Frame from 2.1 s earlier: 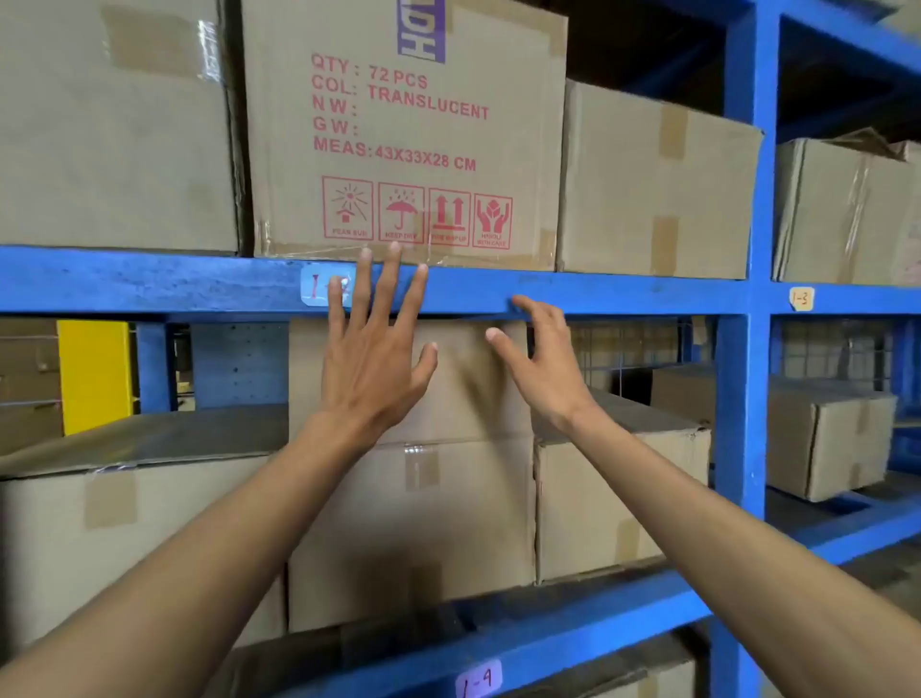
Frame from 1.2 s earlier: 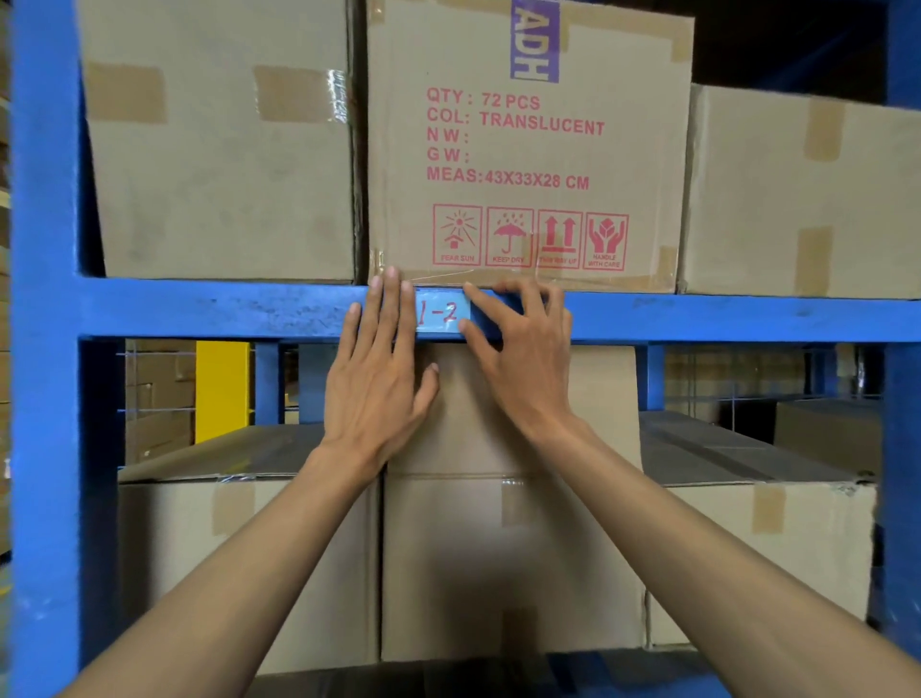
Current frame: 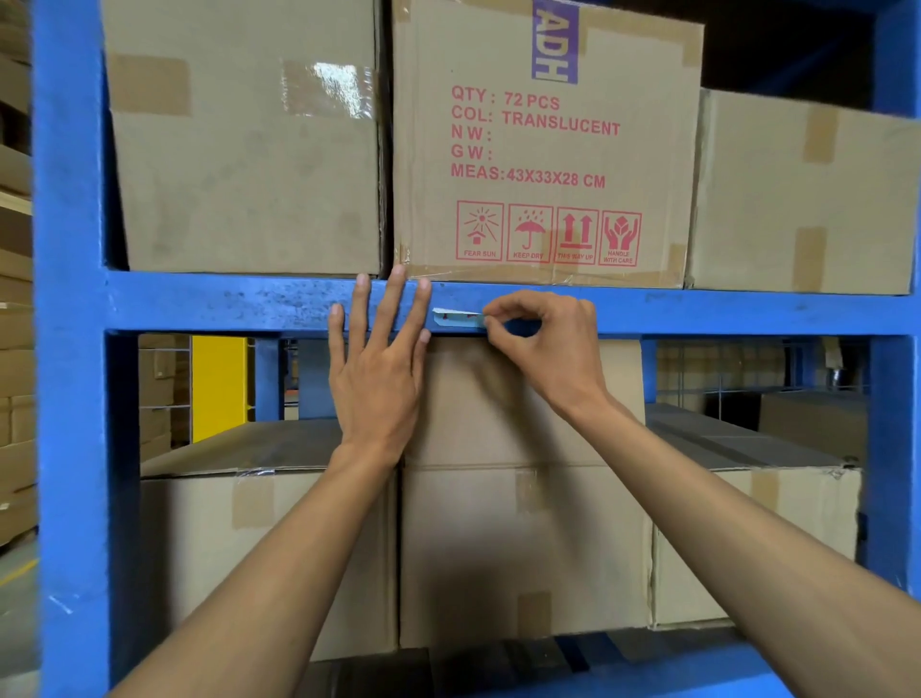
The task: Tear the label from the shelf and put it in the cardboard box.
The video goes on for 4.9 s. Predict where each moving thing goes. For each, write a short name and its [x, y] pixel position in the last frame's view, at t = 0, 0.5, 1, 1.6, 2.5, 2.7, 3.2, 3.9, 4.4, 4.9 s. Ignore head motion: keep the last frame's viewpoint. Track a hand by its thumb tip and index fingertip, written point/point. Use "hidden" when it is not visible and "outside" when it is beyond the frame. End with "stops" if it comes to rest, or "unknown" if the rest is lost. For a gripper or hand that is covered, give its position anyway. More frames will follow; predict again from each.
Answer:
blue label marked 1-2: [458, 317] [546, 366] [762, 592] outside outside outside outside outside stops
left hand: [418, 330]/[412, 280] [439, 354]/[414, 286] [690, 623]/[661, 550] outside/[742, 656] outside outside outside outside outside outside
right hand: [492, 320]/[487, 316] [580, 369]/[576, 359] [819, 591]/[808, 586] outside outside outside outside outside outside outside

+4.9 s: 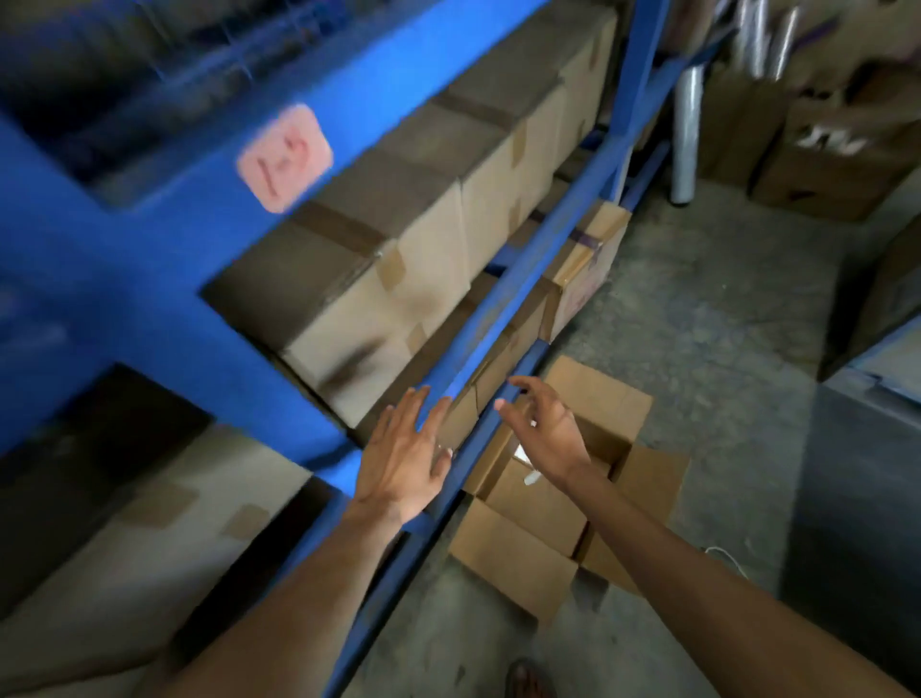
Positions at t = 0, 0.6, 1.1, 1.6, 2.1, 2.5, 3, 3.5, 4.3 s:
purple label marked 1-4: hidden hidden hidden hidden hidden hidden outside [438, 451] [532, 447]
left hand: [447, 442]/[443, 390] outside/[100, 629] unknown
right hand: [499, 400]/[511, 382] [127, 623]/[203, 480] unknown

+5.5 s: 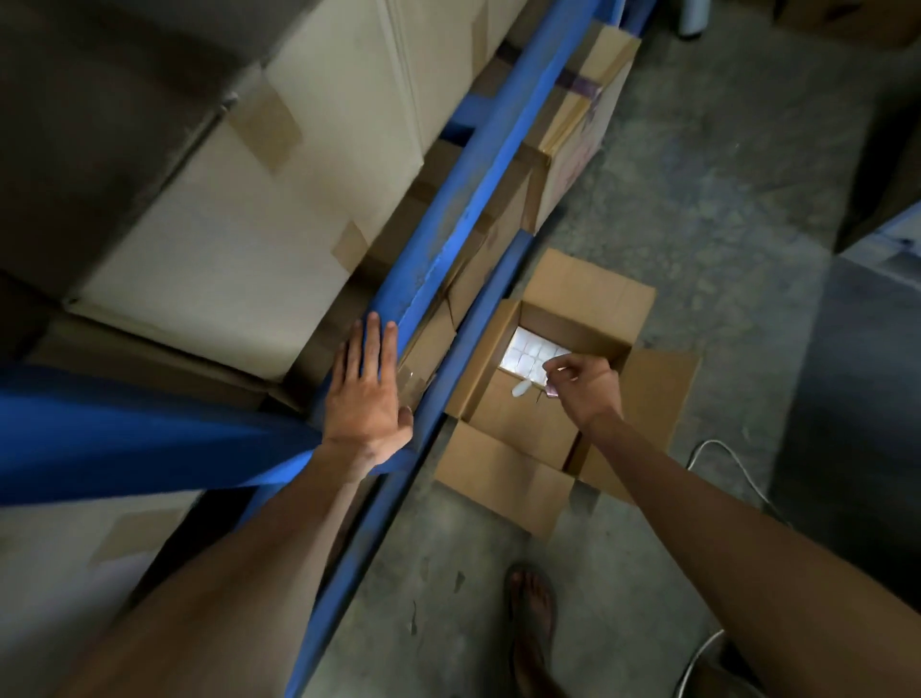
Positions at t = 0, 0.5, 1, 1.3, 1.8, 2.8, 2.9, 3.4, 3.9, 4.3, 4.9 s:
pink label marked 1-5: hidden hidden hidden hidden hidden hidden outside [590, 365] [567, 414] [528, 409] [481, 403]
left hand: [407, 410]/[384, 325] [419, 378]/[394, 283] unknown
right hand: [557, 375]/[543, 375] [553, 300]/[543, 304] unknown

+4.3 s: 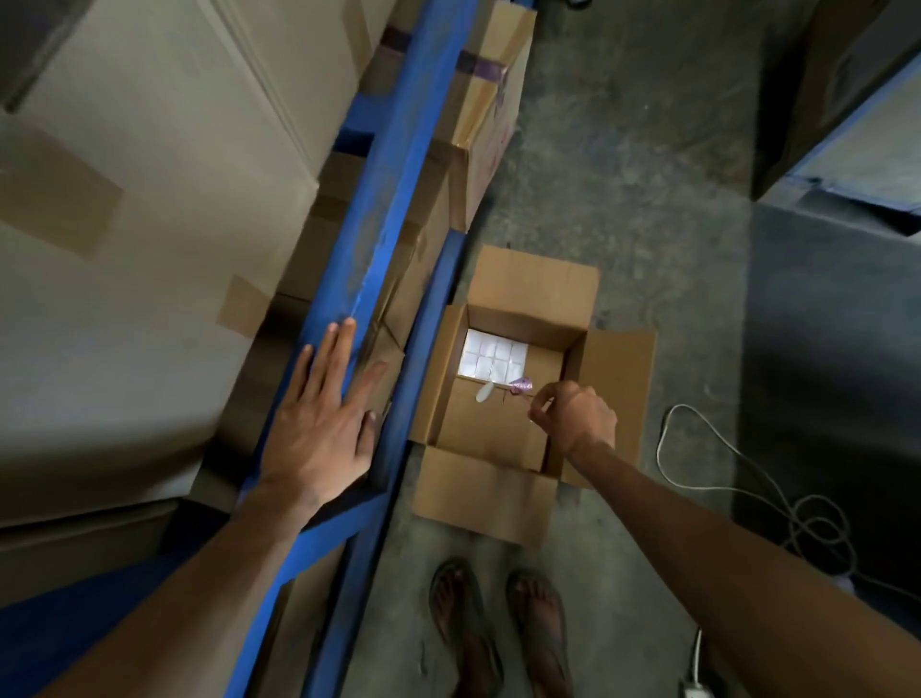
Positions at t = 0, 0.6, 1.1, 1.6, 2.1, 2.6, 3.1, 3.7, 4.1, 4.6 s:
pink label marked 1-5: [493, 437] [445, 440] stops
left hand: [366, 414]/[373, 361] [364, 409]/[372, 361] [380, 420]/[378, 357] [346, 394]/[333, 252] unknown
right hand: [529, 402]/[537, 403] [523, 384]/[529, 382] [467, 395]/[469, 389] [404, 274]/[425, 181] unknown

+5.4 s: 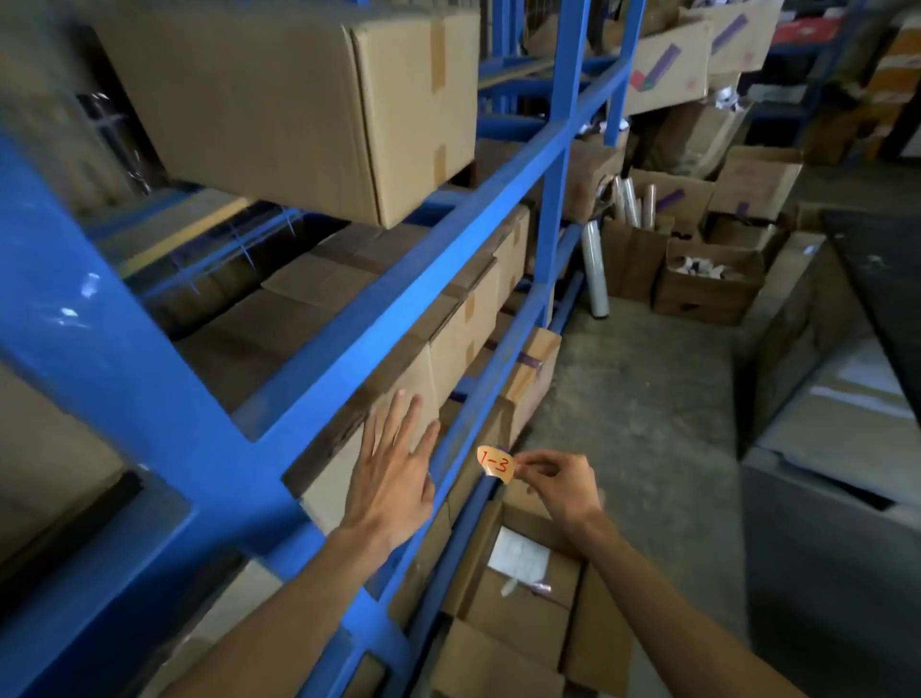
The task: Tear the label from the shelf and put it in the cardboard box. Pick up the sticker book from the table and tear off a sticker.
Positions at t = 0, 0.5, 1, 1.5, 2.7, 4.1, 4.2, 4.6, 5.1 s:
orange label marked 1-3: [495, 462] [521, 584] [523, 591] [518, 581] [524, 636] stops
left hand: [428, 470]/[435, 414] [437, 549]/[445, 505] [429, 549]/[435, 523] [428, 544]/[433, 526] [449, 554]/[450, 509] [618, 663]/[611, 588] outside/[697, 639] outside unknown
right hand: [519, 476]/[514, 466] [534, 574]/[530, 575] [525, 568]/[526, 571] [531, 547]/[536, 551] [498, 539]/[502, 533] outside outside unknown

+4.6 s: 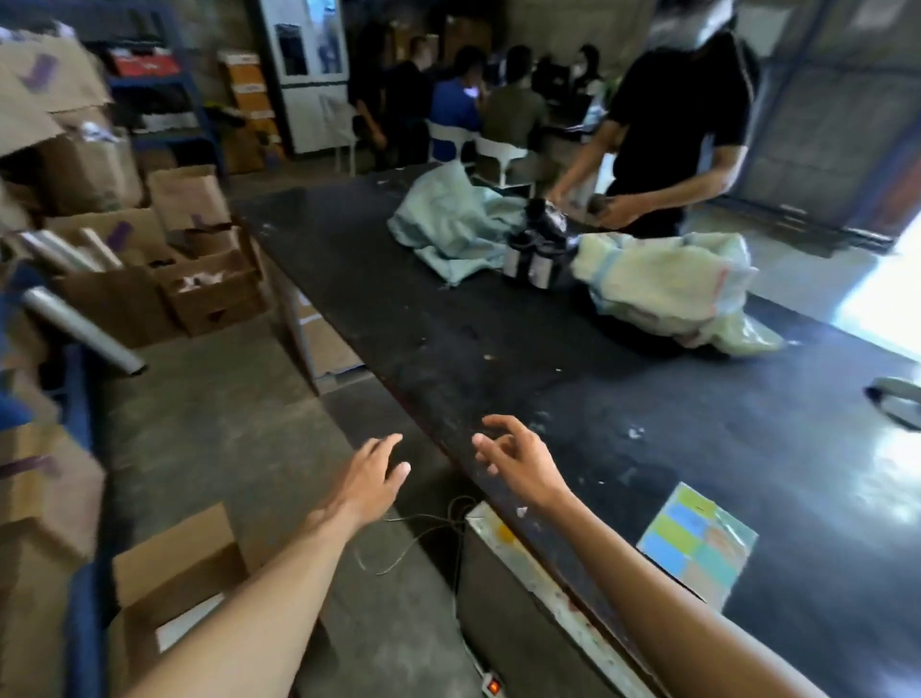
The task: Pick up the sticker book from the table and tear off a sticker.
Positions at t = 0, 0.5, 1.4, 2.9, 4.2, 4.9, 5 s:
colorful sticker sheet: [696, 545] [696, 545] [674, 530] [127, 435] outside hidden hidden
green sticker marked 1-3: [735, 531] [735, 531] [735, 531] [95, 330] outside hidden hidden
left hand: [404, 463]/[397, 435] [601, 526]/[600, 504] [636, 574]/[649, 551] [113, 405]/[76, 390] outside unknown
right hand: [475, 438]/[480, 425] [678, 546]/[698, 546] [705, 544]/[716, 564] [150, 370]/[155, 314] outside outside unknown

